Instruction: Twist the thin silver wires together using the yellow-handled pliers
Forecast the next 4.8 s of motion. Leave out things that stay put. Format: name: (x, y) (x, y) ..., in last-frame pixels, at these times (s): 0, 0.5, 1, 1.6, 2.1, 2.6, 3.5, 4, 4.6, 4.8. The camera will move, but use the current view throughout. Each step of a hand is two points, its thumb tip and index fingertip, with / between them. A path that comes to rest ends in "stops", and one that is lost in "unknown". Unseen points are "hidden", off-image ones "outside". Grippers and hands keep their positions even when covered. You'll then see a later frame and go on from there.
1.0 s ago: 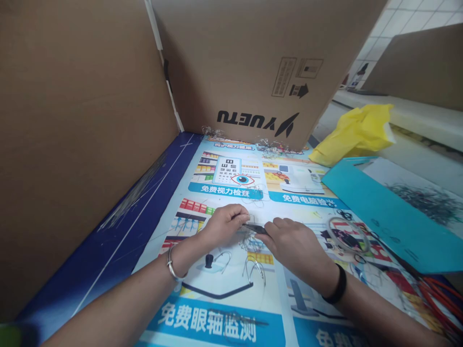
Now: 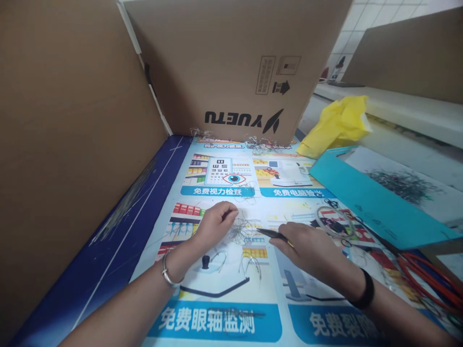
yellow-handled pliers: (278, 235) (281, 254) (271, 259) (277, 254) (278, 233) (278, 231) (278, 232) (279, 234) (280, 241) (281, 239)
U-shaped silver wire: hidden hidden (255, 265) (253, 255) (253, 233) (252, 230) (251, 230) (254, 232) (252, 226) (250, 224)
left hand: (234, 213)/(236, 218) (234, 212)/(235, 217) (235, 212)/(236, 216) (235, 212)/(235, 216) (234, 213)/(235, 218) (236, 214)/(237, 221) (250, 223)/(248, 228) (255, 233)/(253, 240) (246, 223)/(245, 229) (243, 220)/(241, 227)
right hand: (274, 238)/(283, 240) (278, 258)/(288, 259) (277, 264)/(284, 264) (278, 259)/(288, 259) (275, 237)/(286, 237) (275, 236)/(285, 237) (279, 236)/(291, 237) (279, 237)/(291, 239) (272, 243)/(283, 250) (272, 241)/(283, 249)

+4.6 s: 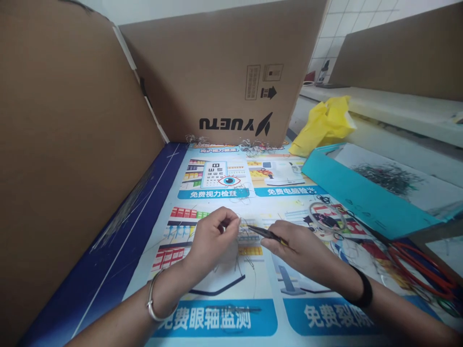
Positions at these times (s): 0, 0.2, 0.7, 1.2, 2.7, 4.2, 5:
yellow-handled pliers: (271, 236) (272, 234) (271, 236) (269, 240) (258, 251) stops
right hand: (263, 239)/(275, 246) (264, 237)/(275, 244) (262, 240)/(274, 246) (261, 243)/(275, 255) (258, 242)/(260, 275) (250, 245)/(252, 274) (251, 249)/(260, 274)

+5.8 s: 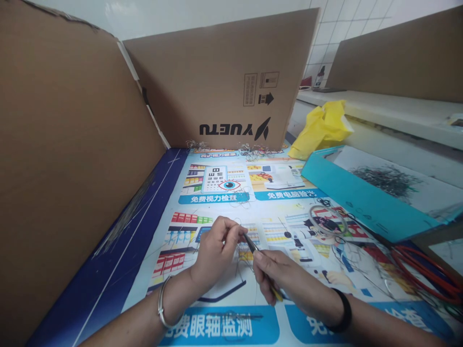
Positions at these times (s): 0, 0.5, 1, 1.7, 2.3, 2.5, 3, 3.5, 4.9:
yellow-handled pliers: (257, 254) (256, 253) (257, 253) (257, 254) (250, 265) stops
U-shaped silver wire: (242, 232) (242, 232) (242, 232) (244, 232) (238, 250) stops
left hand: (237, 227)/(241, 230) (238, 229)/(241, 231) (237, 229)/(240, 231) (240, 222)/(243, 229) (243, 224)/(249, 233) (244, 227)/(250, 233) (245, 229)/(252, 234) stops
right hand: (254, 249)/(259, 279) (255, 248)/(258, 281) (254, 249)/(259, 279) (254, 252)/(262, 278) (253, 259)/(256, 301) (253, 258)/(257, 300) (258, 252)/(258, 299) (254, 256)/(259, 298) (252, 257)/(259, 295)

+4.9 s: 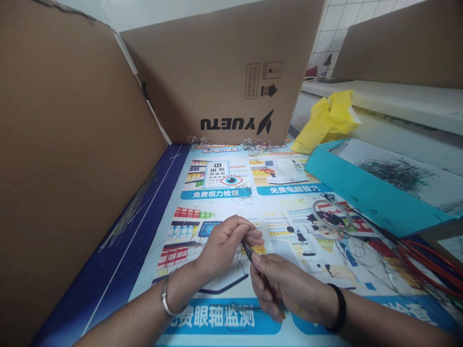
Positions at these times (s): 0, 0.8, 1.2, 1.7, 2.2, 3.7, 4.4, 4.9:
yellow-handled pliers: (253, 260) (253, 263) (252, 260) (252, 259) (252, 260) (274, 248) (277, 237) (275, 231)
U-shaped silver wire: (240, 246) (240, 247) (240, 246) (240, 246) (240, 246) (242, 239) (248, 231) (246, 227)
right hand: (254, 251)/(261, 288) (249, 262)/(259, 293) (252, 257)/(260, 293) (253, 253)/(262, 294) (252, 253)/(262, 293) (267, 255)/(287, 264) (270, 241)/(280, 247) (267, 232)/(280, 246)

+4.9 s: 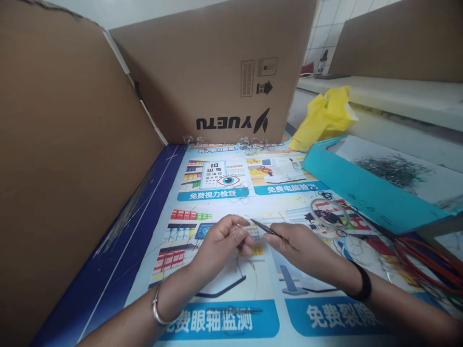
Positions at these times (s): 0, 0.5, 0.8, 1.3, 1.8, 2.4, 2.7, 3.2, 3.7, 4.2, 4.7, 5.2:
yellow-handled pliers: (272, 232) (271, 240) (272, 227) (261, 223) (261, 224) (262, 225) (262, 226) stops
U-shaped silver wire: (242, 229) (246, 235) (239, 229) (238, 220) (240, 224) (239, 227) stops
left hand: (247, 228)/(250, 226) (255, 238)/(250, 250) (239, 221)/(239, 232) (232, 215)/(234, 215) (241, 230)/(239, 215) (242, 235)/(240, 229) (242, 237)/(238, 233) (241, 237)/(236, 234) (242, 236)/(236, 233) (238, 232)/(239, 229) stops
right hand: (264, 234)/(277, 247) (262, 242)/(277, 253) (264, 231)/(275, 240) (255, 227)/(265, 229) (255, 229)/(265, 229) (256, 229)/(266, 228) stops

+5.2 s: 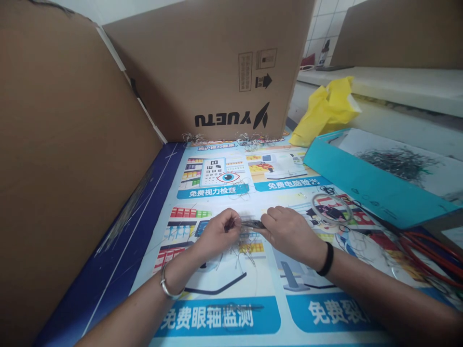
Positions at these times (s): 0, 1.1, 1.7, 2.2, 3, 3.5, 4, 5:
yellow-handled pliers: (261, 226) (262, 226) (262, 224) (268, 219) (262, 229) stops

